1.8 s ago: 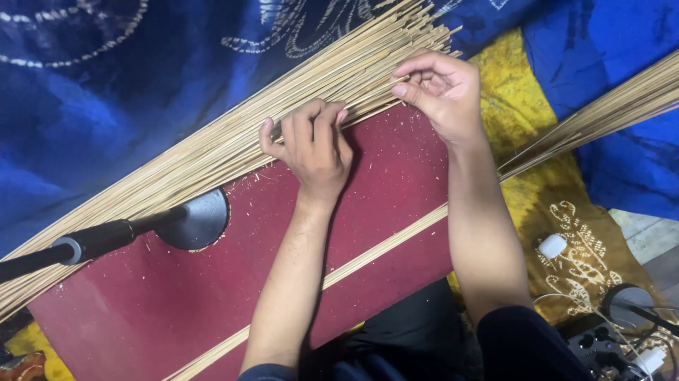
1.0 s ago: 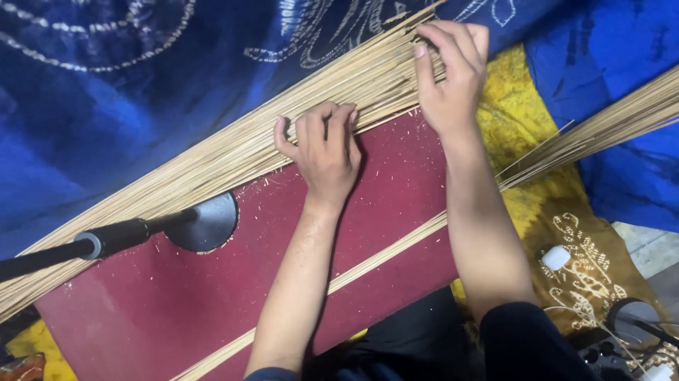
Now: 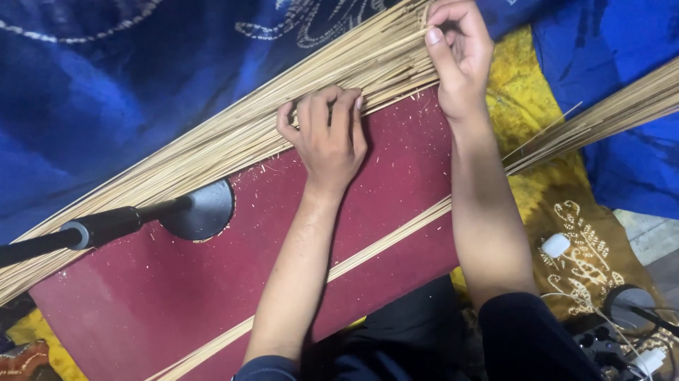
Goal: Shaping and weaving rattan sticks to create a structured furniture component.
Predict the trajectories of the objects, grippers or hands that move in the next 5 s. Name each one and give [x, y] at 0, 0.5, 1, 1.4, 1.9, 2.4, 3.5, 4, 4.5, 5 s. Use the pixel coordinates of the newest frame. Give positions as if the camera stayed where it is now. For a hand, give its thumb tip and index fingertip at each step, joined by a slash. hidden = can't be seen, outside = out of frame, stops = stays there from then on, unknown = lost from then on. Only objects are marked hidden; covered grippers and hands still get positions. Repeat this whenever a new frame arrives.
single thin rattan stick: [286, 93] [278, 107] [277, 112] [268, 118] [247, 115] [206, 33] [302, 195] [277, 289] [265, 341] outside
left hand: [356, 96]/[355, 90] [358, 98]/[356, 90] [357, 96]/[356, 88] [354, 100]/[338, 88] [302, 102]/[308, 85] [303, 77]/[310, 60] [270, 296]/[275, 278] [221, 354]/[223, 348] [149, 363]/[139, 360] outside/[87, 372]
right hand: [426, 36]/[430, 23] [428, 35]/[433, 27] [424, 39]/[433, 25] [451, 34]/[449, 22] [474, 16]/outside [419, 61]/[436, 44] [277, 276]/[277, 270] [243, 339]/[236, 333] outside/[184, 378] outside

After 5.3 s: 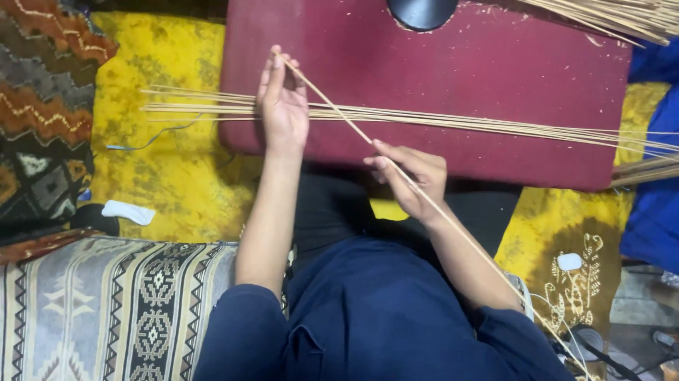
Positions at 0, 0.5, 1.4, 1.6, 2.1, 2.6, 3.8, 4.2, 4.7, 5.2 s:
single thin rattan stick: [446, 216] [436, 202] [427, 198] [426, 202] [418, 215] [422, 208] stops
left hand: [277, 64]/[276, 48] [335, 74]/[340, 62] [356, 85]/[358, 72] [351, 84]/[355, 72] [338, 76]/[344, 65] [369, 88]/[373, 78] [380, 100]/[379, 86] stops
right hand: [378, 163]/[376, 143] [402, 204]/[394, 174] [412, 188]/[402, 170] [415, 186]/[397, 176] [401, 176]/[374, 175] [383, 109]/[382, 110] [389, 119]/[387, 125] [386, 120]/[390, 123] stops

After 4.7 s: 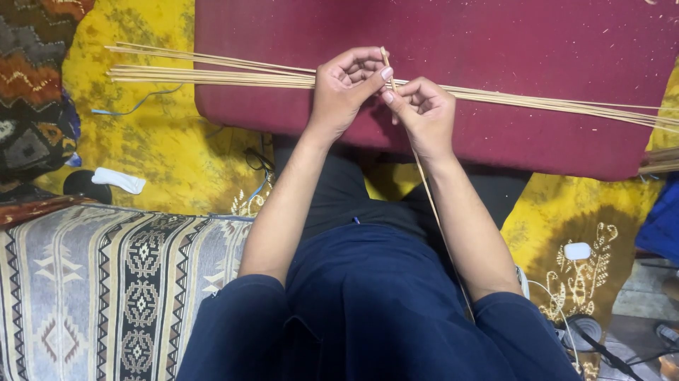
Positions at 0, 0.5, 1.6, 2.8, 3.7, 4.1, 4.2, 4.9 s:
left hand: [388, 77]/[386, 56] [384, 77]/[384, 55] [383, 80]/[384, 55] [378, 74]/[381, 52] [355, 72]/[365, 72] [358, 76]/[364, 75] [358, 72]/[364, 73] [347, 66]/[361, 69]
right hand: [387, 98]/[395, 98] [390, 97]/[395, 98] [391, 103]/[396, 102] [386, 107]/[396, 105] [379, 116]/[386, 115] stops

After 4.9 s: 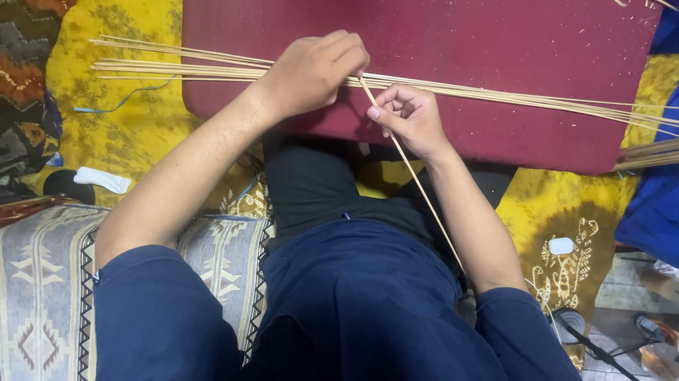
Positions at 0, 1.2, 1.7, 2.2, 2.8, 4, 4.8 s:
single thin rattan stick: [425, 196] [423, 188] [423, 187] [424, 186] [423, 191] [427, 185] [432, 181]
left hand: [342, 63]/[355, 66] [349, 46]/[346, 36] outside [359, 63]/[371, 59] [357, 69]/[363, 63] stops
right hand: [372, 114]/[376, 110] [376, 107]/[380, 102] [380, 103]/[385, 101] [383, 102]/[387, 101] [367, 92]/[373, 81] [374, 76]/[373, 85] [376, 98]/[376, 84]

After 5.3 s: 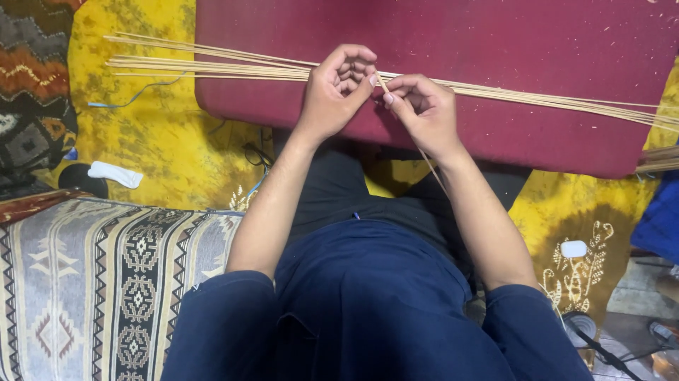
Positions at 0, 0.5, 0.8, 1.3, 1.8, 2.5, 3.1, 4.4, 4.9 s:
left hand: [373, 82]/[374, 60] [373, 85]/[374, 60] [375, 83]/[375, 65] [374, 82]/[381, 75] [371, 76]/[372, 76] [369, 72]/[372, 73] [362, 82]/[371, 73] [363, 71]/[367, 73] [371, 84]/[375, 85]

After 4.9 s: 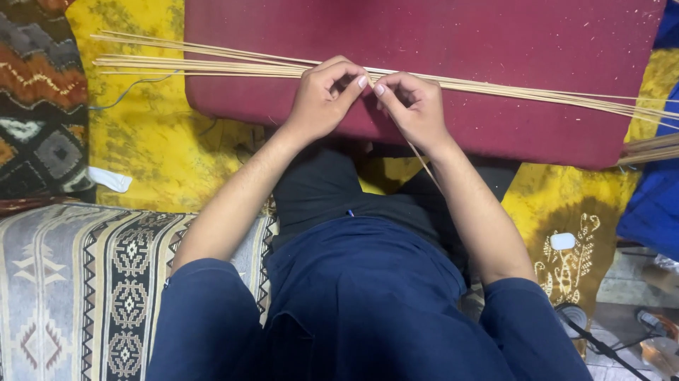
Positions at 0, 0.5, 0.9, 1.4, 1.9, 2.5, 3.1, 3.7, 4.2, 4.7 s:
left hand: [363, 81]/[368, 83] [366, 88]/[369, 85] [365, 92]/[367, 91] [365, 96]/[368, 97] [363, 91]/[365, 91] [369, 94]/[370, 88] [368, 93]/[370, 90] [367, 88]/[374, 76] stops
right hand: [378, 90]/[374, 88] [378, 91]/[386, 97] [383, 93]/[391, 95] [377, 100]/[378, 102] [379, 105]/[379, 104] [383, 109]/[383, 109] [387, 108]/[381, 107] [386, 113]/[384, 95] [384, 110]/[379, 109] [385, 109]/[379, 107]

